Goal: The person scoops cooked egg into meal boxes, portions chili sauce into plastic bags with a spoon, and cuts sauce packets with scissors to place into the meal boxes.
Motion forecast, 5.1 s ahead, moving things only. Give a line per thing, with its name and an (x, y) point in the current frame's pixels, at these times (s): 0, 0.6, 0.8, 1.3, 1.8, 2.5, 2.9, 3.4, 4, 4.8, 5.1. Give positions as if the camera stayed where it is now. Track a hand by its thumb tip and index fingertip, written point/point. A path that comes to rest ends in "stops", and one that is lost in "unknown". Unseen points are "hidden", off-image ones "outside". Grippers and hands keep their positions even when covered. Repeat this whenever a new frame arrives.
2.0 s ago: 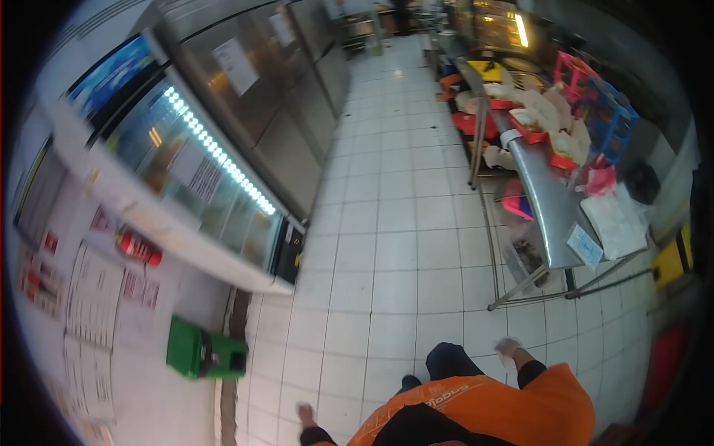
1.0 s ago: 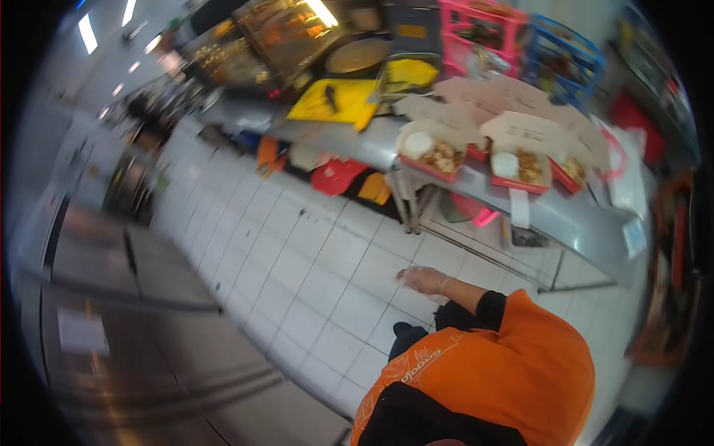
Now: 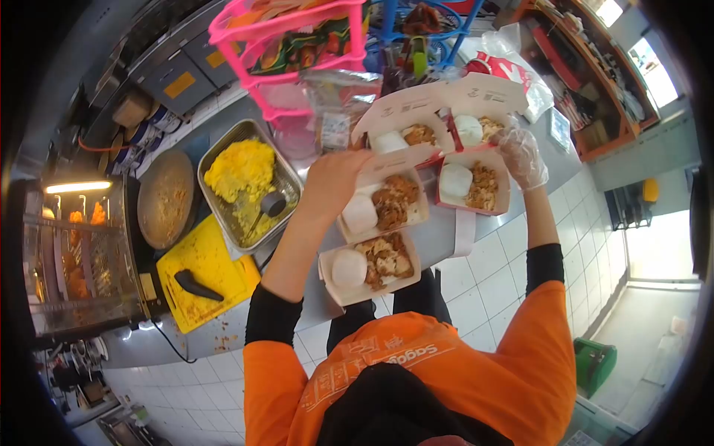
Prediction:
dark egg scoop: (272, 204) (272, 204) (272, 204) (272, 204) (272, 204) (244, 232) (250, 195) (221, 195) (238, 158) (252, 201) (251, 190)
open meal box with rice and chicken: (477, 130) (505, 111) (479, 132) stops
left hand: (360, 169)/(368, 151) (389, 137)/(386, 140) (377, 152)/(353, 162) (405, 150)/(387, 148) (477, 193)/(481, 179) (264, 246)/(222, 238) (249, 251)/(217, 236) (252, 238)/(210, 221) (257, 242)/(211, 225) unknown
right hand: (503, 146)/(498, 140) (537, 116)/(537, 109) (509, 131)/(509, 130) (527, 117)/(519, 115) (537, 163)/(535, 163) (232, 237)/(250, 224) (249, 207)/(234, 196) (226, 214)/(196, 217) (227, 197)/(223, 182) (241, 206)/(239, 196) (237, 204)/(236, 193)

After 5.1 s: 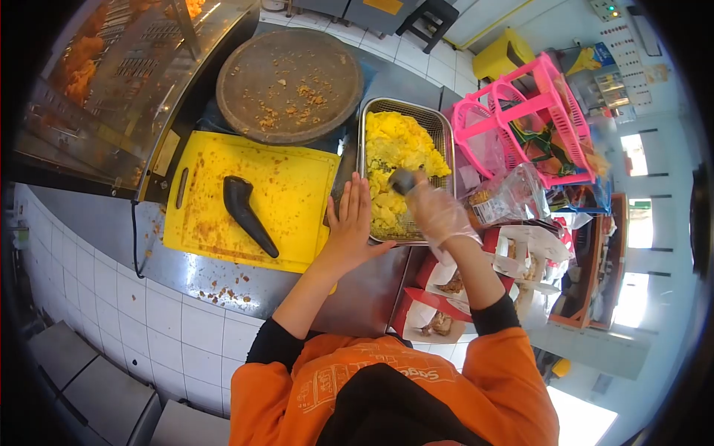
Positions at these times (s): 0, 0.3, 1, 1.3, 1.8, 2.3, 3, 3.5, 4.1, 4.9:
dark egg scoop: (402, 181) (380, 213) (402, 198) (514, 196) (526, 301) (523, 308) (446, 195) (383, 179) (382, 219) (375, 222)
left hand: (390, 243)/(362, 181) (389, 245)/(361, 182) (390, 242)/(361, 184) (406, 280)/(391, 237) (505, 329)/(511, 318) (498, 316)/(502, 303) (401, 246)/(369, 199) (398, 245)/(359, 192) (397, 245)/(355, 191) (391, 243)/(355, 191)
right hand: (413, 198)/(414, 184) (394, 228)/(394, 212) (396, 199)/(395, 185) (537, 201)/(519, 189) (525, 309)/(528, 295) (526, 319)/(531, 306) (474, 224)/(471, 192) (395, 197)/(391, 178) (390, 236)/(386, 221) (383, 237)/(375, 215)

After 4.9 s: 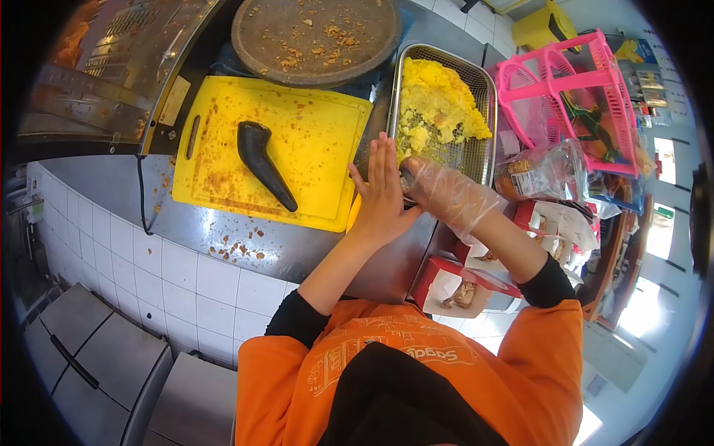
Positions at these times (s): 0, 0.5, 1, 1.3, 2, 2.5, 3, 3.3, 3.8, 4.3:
dark egg scoop: (407, 178) (498, 136) (565, 242) (532, 224) (561, 232) (432, 121) (440, 132) (405, 168) (414, 171) (529, 150)
left hand: (424, 204)/(388, 142) (444, 215)/(407, 157) (549, 328)/(571, 305) (538, 310)/(555, 290) (471, 251)/(473, 223) (440, 203)/(401, 130) (427, 207)/(394, 129) (420, 202)/(392, 125) (424, 205)/(394, 128) (424, 208)/(399, 132)
right hand: (416, 197)/(408, 171) (538, 157)/(516, 132) (572, 258)/(577, 239) (555, 252)/(555, 231) (568, 267)/(568, 248) (450, 152)/(455, 126) (449, 152)/(442, 126) (407, 188)/(414, 167) (417, 180)/(418, 160) (571, 174)/(563, 143)

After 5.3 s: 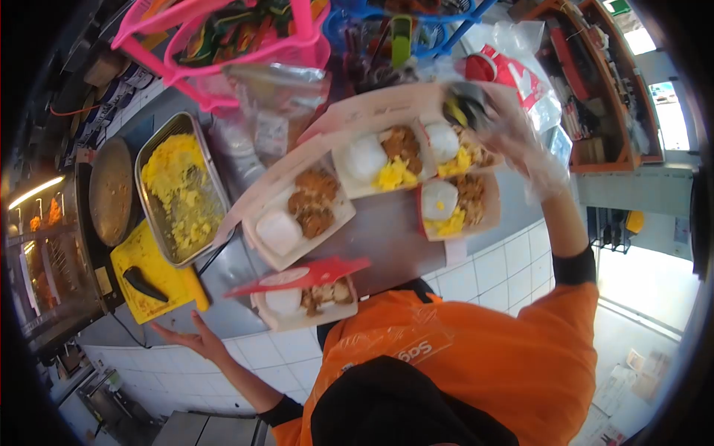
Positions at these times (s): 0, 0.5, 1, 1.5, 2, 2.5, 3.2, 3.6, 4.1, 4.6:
dark egg scoop: (463, 107) (290, 154) (181, 206) stops
clear packet of green sauce: hidden hidden hidden hidden (443, 65) (391, 145) (391, 145) (391, 145) (391, 145) hidden
clear packet of green sauce: hidden hidden hidden hidden hidden (519, 110) (515, 144) (471, 224) (471, 224) hidden
clear packet of green sauce: hidden hidden hidden hidden hidden (538, 110) (549, 124) (509, 137) hidden hidden
left hand: (189, 312)/(154, 324) (184, 331)/(151, 336) (214, 335)/(185, 340) (309, 332)/(287, 335) (329, 332)/(312, 331) (425, 130)/(402, 97) (531, 166)/(521, 124) (457, 237)/(463, 211) (402, 304)/(403, 297) (317, 421)/(313, 423)
right hand: (483, 133)/(472, 87) (147, 268)/(150, 258) (430, 48)/(429, 48) (402, 41)/(400, 37) (490, 56)/(480, 49) (524, 112)/(521, 82) (548, 123)/(548, 107) (526, 140)/(521, 110) (488, 177)/(488, 169) (305, 442)/(285, 437)

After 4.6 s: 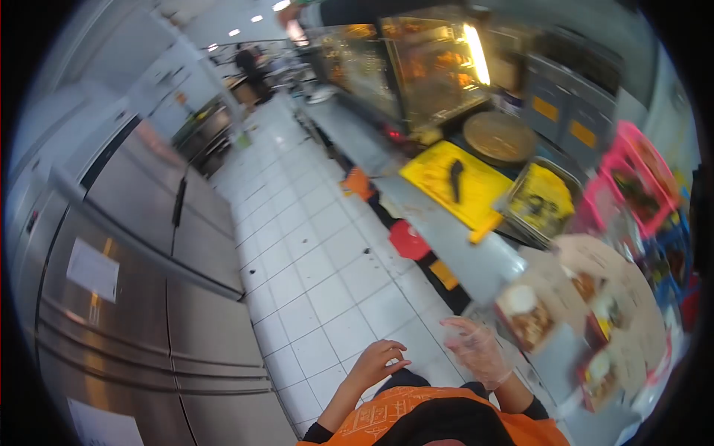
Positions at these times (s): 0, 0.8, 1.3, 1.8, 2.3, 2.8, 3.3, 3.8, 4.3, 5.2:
left hand: (404, 363)/(401, 360) (254, 286)/(255, 291) (235, 245)/(235, 251) (233, 125)/(233, 119) (230, 122)/(230, 123) (235, 90)/(234, 87) (237, 85)/(238, 85) (258, 67)/(259, 67) (274, 53)/(273, 52) (311, 35)/(311, 36)
right hand: (447, 348)/(444, 327) (235, 167)/(235, 174) (234, 129)/(224, 134) (243, 119)/(245, 120) (226, 129)/(228, 136) (242, 84)/(238, 88) (240, 80)/(238, 86) (264, 62)/(262, 64) (278, 48)/(280, 49) (318, 33)/(320, 36)

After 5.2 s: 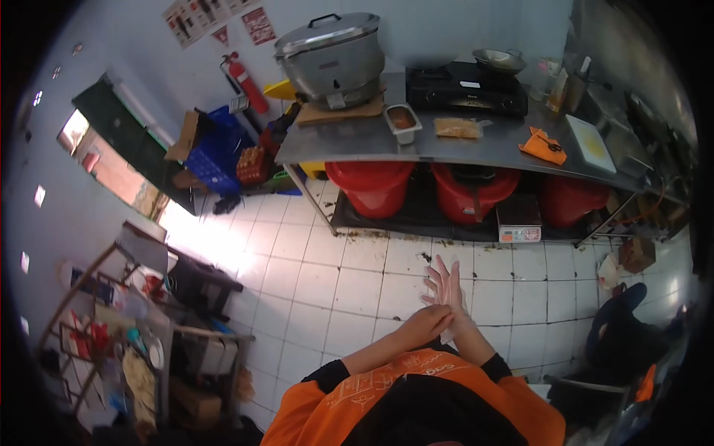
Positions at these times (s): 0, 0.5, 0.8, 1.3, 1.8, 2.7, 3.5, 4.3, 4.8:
small steel pan of chili sauce: (402, 119) (402, 119) (402, 119) (401, 119) (402, 120) (438, 413) outside hidden hidden
left hand: (451, 320)/(446, 319) (381, 184)/(381, 189) (367, 109)/(370, 113) (379, 106)/(381, 110) (379, 108)/(381, 111) (453, 377)/(451, 378) unknown
right hand: (453, 264)/(435, 261) (426, 127)/(424, 131) (421, 117)/(420, 121) (425, 121)/(421, 128) (427, 122)/(421, 128) outside/(428, 443) unknown

